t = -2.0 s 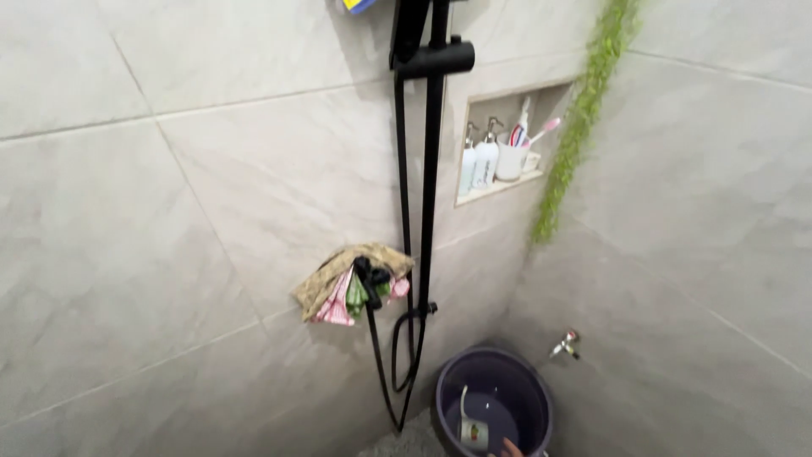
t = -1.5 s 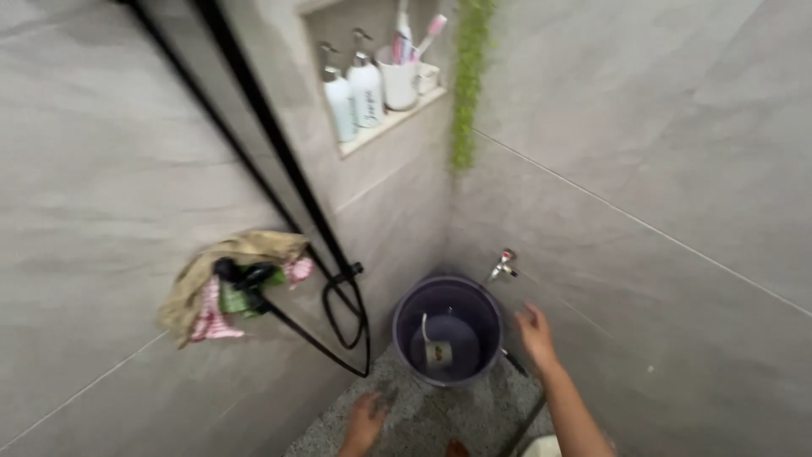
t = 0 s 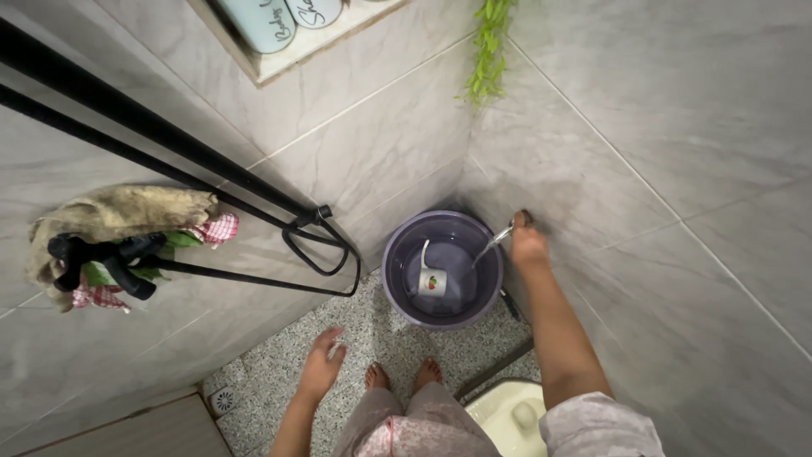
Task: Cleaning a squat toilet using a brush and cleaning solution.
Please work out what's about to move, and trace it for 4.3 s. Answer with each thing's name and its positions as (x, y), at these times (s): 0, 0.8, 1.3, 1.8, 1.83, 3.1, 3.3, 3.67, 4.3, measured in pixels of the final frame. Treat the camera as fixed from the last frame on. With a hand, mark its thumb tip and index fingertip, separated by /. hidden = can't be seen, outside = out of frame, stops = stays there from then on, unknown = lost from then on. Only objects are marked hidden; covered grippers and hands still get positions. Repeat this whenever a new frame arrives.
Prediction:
left hand: (343, 350)/(340, 332) (367, 323)/(368, 303) (372, 306)/(370, 283) (362, 278)/(362, 253) (361, 275)/(362, 250) (267, 145)/(237, 93) (271, 179)/(252, 138) (375, 294)/(384, 264) (383, 327)/(390, 310)
right hand: (519, 237)/(523, 214) (522, 235)/(520, 209) (525, 288)/(555, 263) (535, 407)/(566, 408) (536, 410)/(569, 412) (334, 133)/(345, 88) (383, 195)/(400, 165) (405, 330)/(426, 321) (403, 410)/(423, 397)

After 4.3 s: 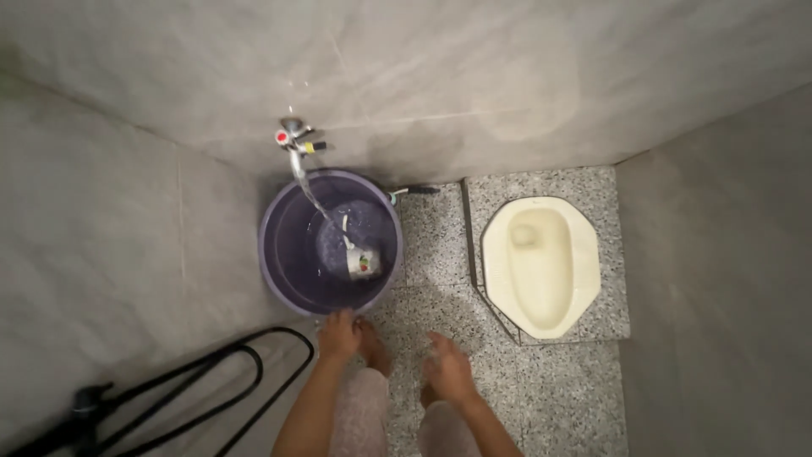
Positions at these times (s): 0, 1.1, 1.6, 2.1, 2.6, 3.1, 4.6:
cream plastic water dipper: (363, 261) (371, 264) (379, 263) (379, 271) (462, 253) (525, 269) (582, 316)
left hand: (360, 331)/(351, 314) (373, 254)/(366, 253) (380, 262)/(371, 252) (387, 282)/(383, 280) (454, 274)/(462, 268) (499, 258)/(499, 245) (436, 255)/(440, 251)
right hand: (430, 363)/(432, 337) (464, 289)/(465, 277) (443, 290)/(440, 281) (443, 280)/(438, 272) (480, 271)/(456, 277) (504, 281)/(506, 280) (563, 320)/(567, 323)

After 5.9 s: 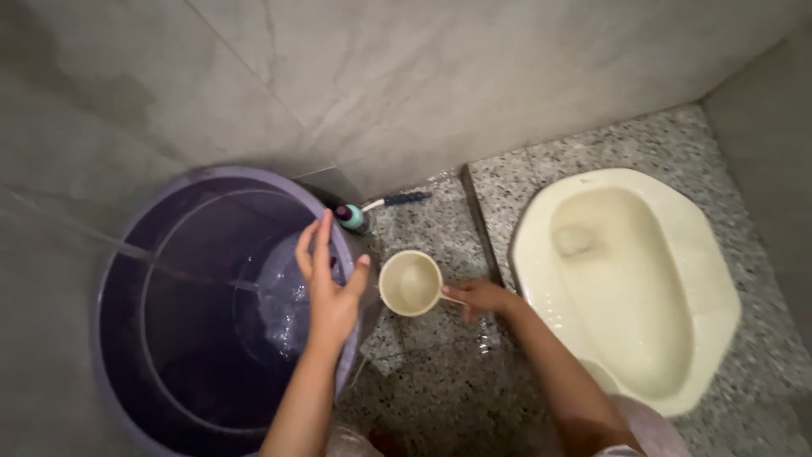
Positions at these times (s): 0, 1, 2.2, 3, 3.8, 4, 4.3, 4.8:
cream plastic water dipper: (412, 283) (443, 278) stops
scrub brush with dark blue grip: (384, 202) (417, 201) (786, 309) outside stops
turquoise cleaning solution bottle: (353, 218) (353, 218) (353, 218) (353, 218) (396, 205) (429, 190) (504, 194) (627, 256)
purple bottle cap: (344, 212) (344, 212) (344, 212) (344, 212) (392, 194) (436, 172) (526, 161) (670, 235)
left hand: (364, 259)/(327, 214) (363, 255)/(323, 208) (381, 275)/(341, 227) (393, 265)/(355, 219) (391, 243)/(351, 193) (394, 243)/(360, 194) (385, 242)/(372, 192) (419, 228)/(401, 181)
right hand: (446, 288)/(453, 308) (447, 214)/(452, 204) (749, 336)/(774, 340) (730, 290)/(757, 286) (389, 219)/(391, 198) (421, 205)/(426, 188) (494, 205)/(503, 184) (606, 253)/(614, 233)

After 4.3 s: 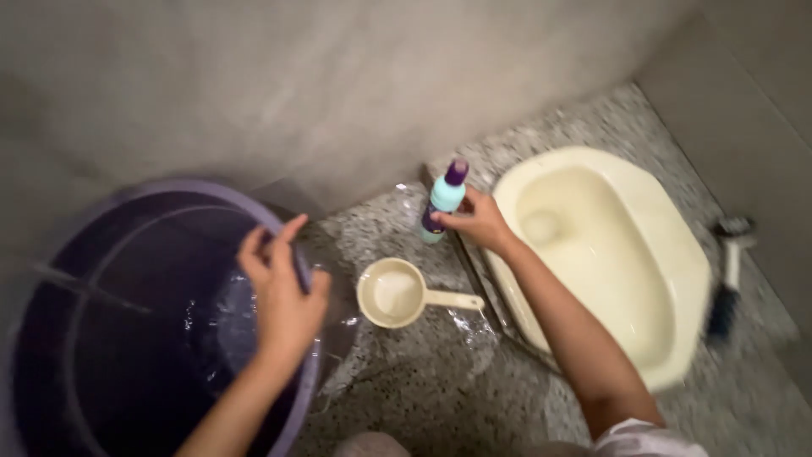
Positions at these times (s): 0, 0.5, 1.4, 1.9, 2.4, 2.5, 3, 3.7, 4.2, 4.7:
cream plastic water dipper: (393, 293) (393, 293) (393, 293) (393, 293) (393, 293) (393, 293) (393, 293) (393, 293) (389, 283) (393, 276)
turquoise cleaning solution bottle: (443, 206) (558, 238) (533, 289) (707, 263) (711, 226) (713, 218) (723, 285) (591, 286) (558, 225) (587, 131)
purple bottle cap: (457, 171) (588, 205) (504, 272) (402, 248) (408, 256) (409, 256) (416, 249) (420, 260) (425, 275) (420, 279)
left hand: (318, 272)/(296, 218) (352, 253)/(322, 205) (522, 276)/(494, 270) (414, 252)/(392, 251) (418, 260)/(400, 254) (419, 260)/(401, 253) (423, 254)/(409, 245) (423, 264)/(412, 252) (425, 273)/(417, 269) (422, 278)/(414, 272)
right hand: (438, 216)/(445, 193) (550, 256)/(556, 234) (550, 327)/(553, 284) (706, 288)/(721, 254) (713, 242)/(729, 219) (720, 240)/(730, 213) (727, 312)/(723, 285) (606, 310)/(602, 294) (572, 241)/(568, 231) (602, 135)/(601, 119)

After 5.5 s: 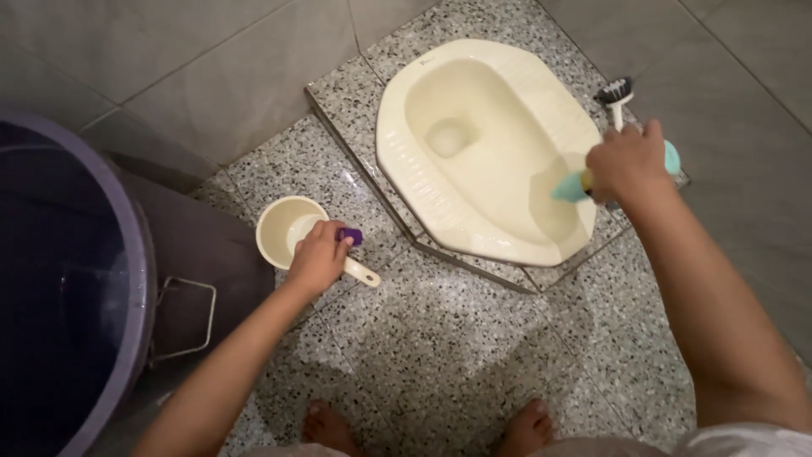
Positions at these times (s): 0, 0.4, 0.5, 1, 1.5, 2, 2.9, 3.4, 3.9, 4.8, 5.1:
scrub brush with dark blue grip: (618, 122) (618, 122) (618, 122) (618, 122) (618, 122) (618, 122) (618, 122) (618, 122) (618, 122) (642, 163) (661, 145)
turquoise cleaning solution bottle: (601, 178) (584, 150) (585, 153) (550, 179) (493, 218) (488, 233) (476, 226) (442, 199) (357, 190) (363, 138) (352, 149)
purple bottle cap: (350, 236) (382, 262) (386, 259) (471, 195) (462, 231) (466, 239) (446, 211) (453, 156) (358, 163) (343, 124) (331, 135)
left hand: (350, 241)/(342, 228) (360, 238)/(353, 219) (363, 228)/(357, 208) (443, 189)/(440, 162) (442, 218)/(445, 196) (425, 225)/(450, 202) (433, 219)/(441, 174) (458, 229)/(407, 153) (389, 187)/(322, 128) (319, 184)/(242, 139) (317, 195)/(234, 156)
right hand: (604, 185)/(605, 163) (581, 168)/(594, 141) (575, 176)/(594, 145) (531, 201)/(539, 158) (489, 228)/(475, 185) (474, 242)/(463, 196) (465, 238)/(472, 178) (437, 211)/(468, 135) (472, 175)/(493, 134) (625, 198)/(647, 201) (666, 169)/(676, 163)

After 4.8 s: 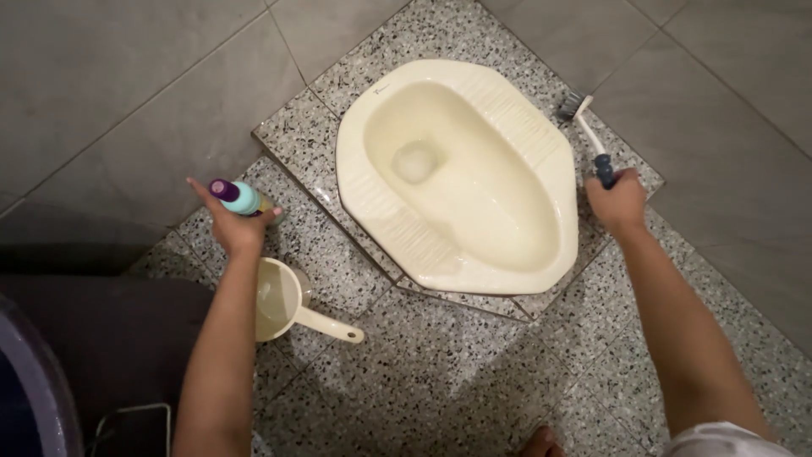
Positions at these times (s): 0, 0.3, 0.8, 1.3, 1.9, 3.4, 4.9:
scrub brush with dark blue grip: (598, 149) (607, 133) (558, 118) (580, 146) (561, 155) (567, 115) (535, 123)
turquoise cleaning solution bottle: (249, 202) (247, 209) (227, 221) stops
purple bottle cap: (223, 190) (221, 199) (201, 209) stops
left hand: (279, 214)/(187, 182) (278, 226)/(184, 201) (242, 235)/(181, 233) (195, 341)/(134, 278) (182, 327)/(139, 284) (184, 332)/(165, 300) (183, 338)/(162, 309)
right hand: (591, 182)/(613, 181) (621, 152)/(632, 143) (565, 136)/(566, 122) (582, 157)/(580, 140) (555, 168)/(555, 156) (569, 134)/(571, 116) (540, 141)/(542, 119)

